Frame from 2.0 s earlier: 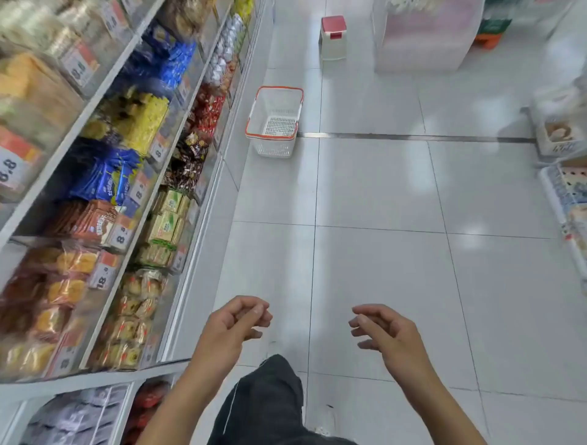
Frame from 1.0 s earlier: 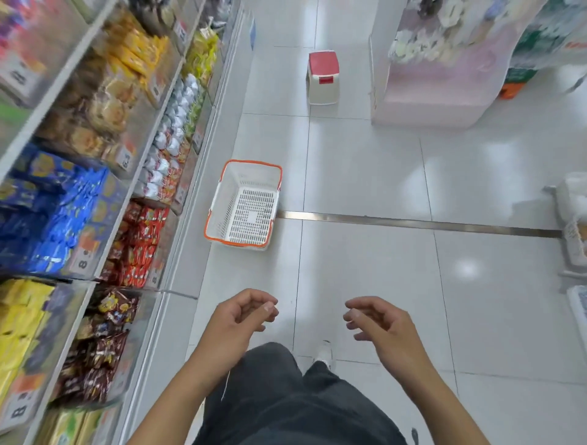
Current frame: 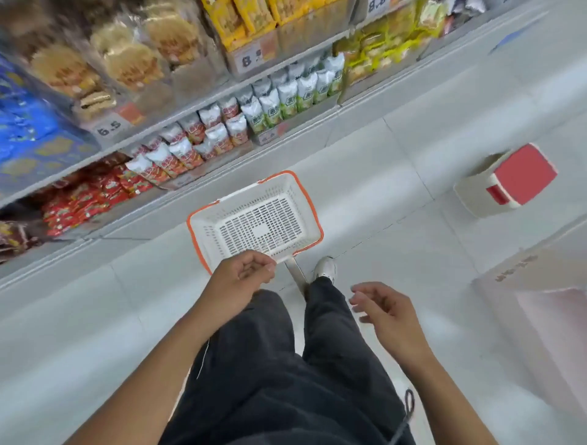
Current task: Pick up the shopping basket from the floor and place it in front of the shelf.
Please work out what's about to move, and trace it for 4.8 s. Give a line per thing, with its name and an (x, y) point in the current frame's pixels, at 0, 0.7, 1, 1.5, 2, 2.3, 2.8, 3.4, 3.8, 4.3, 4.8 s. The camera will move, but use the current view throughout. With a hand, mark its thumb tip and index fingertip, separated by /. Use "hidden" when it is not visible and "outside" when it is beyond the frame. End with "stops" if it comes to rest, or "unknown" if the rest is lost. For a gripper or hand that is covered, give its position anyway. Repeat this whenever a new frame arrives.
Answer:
white basket with orange handles: (257, 226) (258, 228) (260, 226) (311, 212) (460, 235) (527, 217) (581, 130) outside (489, 108) (401, 147) (394, 141)
left hand: (272, 267)/(276, 266) (220, 270)/(211, 270) (212, 271)/(211, 273) (213, 235)/(209, 234) (395, 162)/(389, 151) (501, 133)/(496, 123) outside outside (479, 77)/(465, 77) (397, 158)/(391, 160) (394, 163)/(391, 165)
right hand: (359, 298)/(352, 295) (301, 216)/(312, 205) (308, 212)/(312, 212) (402, 227)/(404, 240) outside outside outside outside outside (482, 111)/(485, 116) (479, 103)/(481, 105)

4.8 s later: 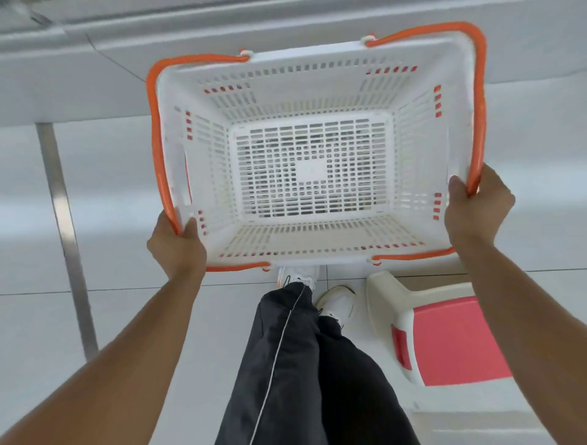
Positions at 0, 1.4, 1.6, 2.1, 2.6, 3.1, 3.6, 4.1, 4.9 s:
white basket with orange handles: (314, 161) (584, 164) (556, 149) (563, 147) (563, 147) (563, 147) (563, 147) (500, 150) outside
white basket with orange handles: hidden (331, 168) (331, 168) (331, 168) (300, 167) (164, 206) (223, 196) stops
left hand: (188, 219)/(183, 220) outside (583, 199)/(577, 174) (529, 180)/(502, 181) (423, 217)/(410, 193) (270, 246)/(258, 222) (549, 173)/(494, 148) (456, 171)/(443, 155) outside
right hand: (462, 182)/(462, 189) outside outside outside (419, 175)/(414, 167) (256, 203)/(260, 200) outside outside outside

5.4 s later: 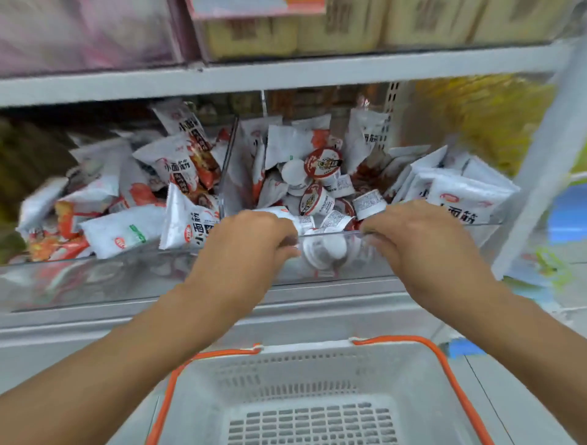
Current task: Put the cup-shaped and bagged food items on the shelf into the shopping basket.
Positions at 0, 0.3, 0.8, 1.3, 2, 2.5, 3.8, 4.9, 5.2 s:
clear plastic shelf bin: (358, 206) (374, 203) (377, 249) stops
handful of snack cups and packets: hidden hidden hidden (328, 210) (324, 214) (326, 192) hidden hidden hidden
handful of snack cups and packets: hidden hidden hidden (383, 169) (385, 179) (406, 146) hidden hidden hidden
handful of snack cups and packets: hidden hidden hidden hidden hidden hidden (328, 229) (313, 222) (313, 218)
handful of snack cups and packets: hidden hidden hidden hidden hidden hidden (392, 233) (362, 207) (376, 211)
left hand: (301, 242)/(292, 239) (304, 218)/(295, 210) (343, 254)/(313, 230) (351, 238)/(307, 166) (343, 244)/(317, 196) (349, 221)/(310, 186) (326, 253)/(316, 192) (316, 243)/(307, 226) (328, 218)/(318, 199)
right hand: (366, 236)/(367, 237) (383, 198)/(381, 207) (450, 218)/(466, 177) (372, 248)/(396, 147) (404, 196)/(434, 186) (443, 175)/(453, 171) (415, 250)/(418, 200) (374, 222)/(376, 200) (370, 241)/(356, 184)

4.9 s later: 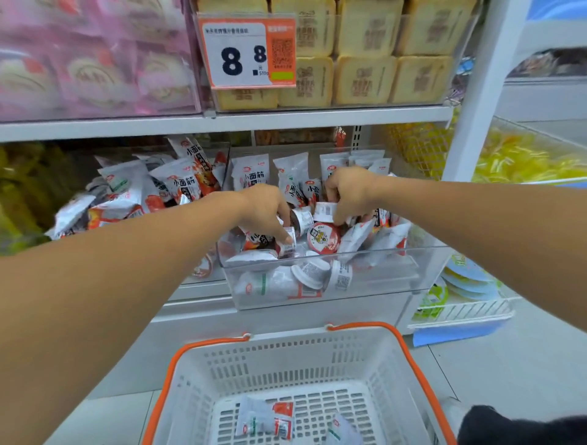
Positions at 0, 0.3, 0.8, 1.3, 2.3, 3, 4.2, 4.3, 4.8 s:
handful of snack cups and packets: (292, 225) (291, 220) (293, 197) outside hidden hidden hidden hidden hidden
handful of snack cups and packets: (328, 214) (339, 217) (350, 200) (350, 394) hidden hidden hidden hidden hidden
bunch of snack cups and packets: hidden hidden hidden hidden (303, 288) (306, 238) (303, 209) (303, 207) (289, 363)
left hand: (294, 240)/(287, 229) (301, 218)/(295, 207) (304, 204)/(302, 183) outside/(277, 412) (309, 259)/(297, 273) (277, 261)/(292, 219) (286, 217)/(303, 187) (286, 218)/(308, 183) (256, 392)/(306, 322)
right hand: (337, 224)/(339, 208) (334, 238)/(325, 197) (337, 214)/(341, 203) (338, 421)/(329, 376) (314, 254)/(321, 266) (328, 255)/(326, 241) (332, 214)/(324, 200) (331, 211)/(319, 195) (344, 371)/(320, 329)

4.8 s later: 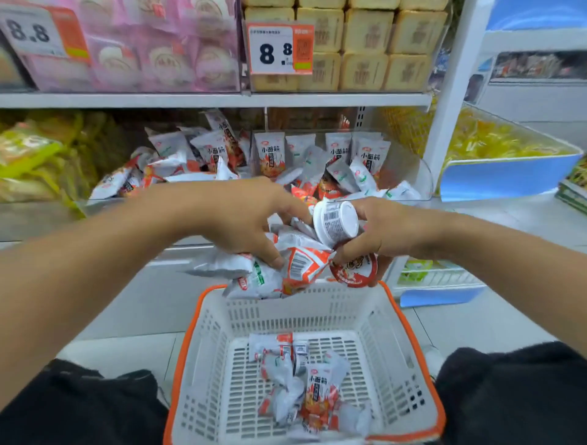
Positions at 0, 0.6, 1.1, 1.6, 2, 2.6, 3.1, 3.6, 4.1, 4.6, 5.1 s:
bunch of snack cups and packets: (303, 252) (299, 365) hidden hidden hidden hidden hidden hidden hidden hidden hidden
bunch of white and red snack packets: (335, 179) (335, 179) (336, 172) (330, 179) (328, 185) (327, 189) (304, 365) hidden hidden hidden hidden
handful of snack cups and packets: hidden hidden hidden hidden hidden hidden (310, 215) (310, 215) (302, 192) (285, 194) (282, 197)
handful of snack cups and packets: hidden hidden hidden hidden hidden hidden (332, 219) (332, 219) (342, 205) (354, 194) (343, 185)
left hand: (283, 263)/(315, 229) (282, 368)/(281, 353) (323, 173)/(313, 165) (311, 189)/(323, 161) (301, 178)/(311, 166) (298, 212)/(303, 180) (295, 310)/(300, 302) (323, 208)/(310, 199) (312, 184)/(310, 189) (297, 185)/(283, 185) (300, 212)/(293, 192)
right hand: (338, 262)/(323, 239) (326, 376)/(322, 364) (355, 183)/(355, 162) (342, 203)/(349, 182) (350, 198)/(343, 167) (370, 195)/(350, 134) (329, 335)/(313, 320) (329, 211)/(336, 202) (333, 218)/(334, 213) (343, 204)/(350, 195) (346, 204)/(349, 191)

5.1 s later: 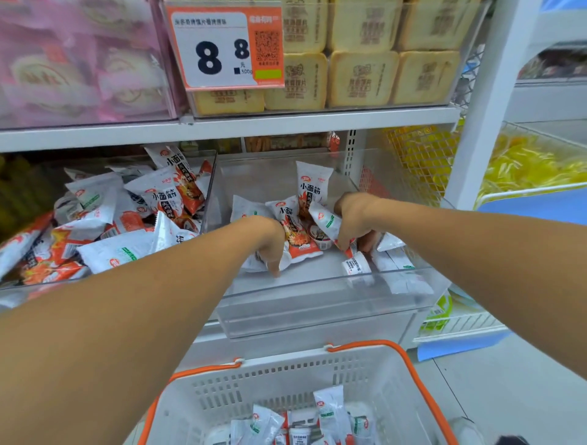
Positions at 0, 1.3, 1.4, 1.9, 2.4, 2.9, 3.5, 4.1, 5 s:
white and red snack packets: (293, 229) (293, 229) (293, 229) (302, 239) (297, 242) (298, 215) (261, 365) hidden hidden
handful of snack cups and a packet: hidden (340, 271) (340, 271) (339, 246) (346, 238) (348, 226) (381, 322) hidden hidden
pair of white and red snack packets: hidden hidden hidden (405, 275) (405, 275) (405, 275) (405, 275) (405, 275) (359, 217)
left hand: (285, 269)/(276, 236) (297, 366)/(295, 360) (316, 261)/(307, 260) (317, 251)/(302, 212) (297, 253)/(288, 236) (300, 239)/(288, 220) outside/(248, 415) (292, 444)/(290, 440) (325, 211)/(314, 209)
right hand: (346, 253)/(349, 233) (340, 353)/(333, 353) (349, 235)/(351, 235) (352, 278)/(323, 229) (361, 272)/(333, 225) (357, 265)/(326, 214) (435, 397)/(340, 289) outside/(320, 428) (356, 217)/(357, 218)

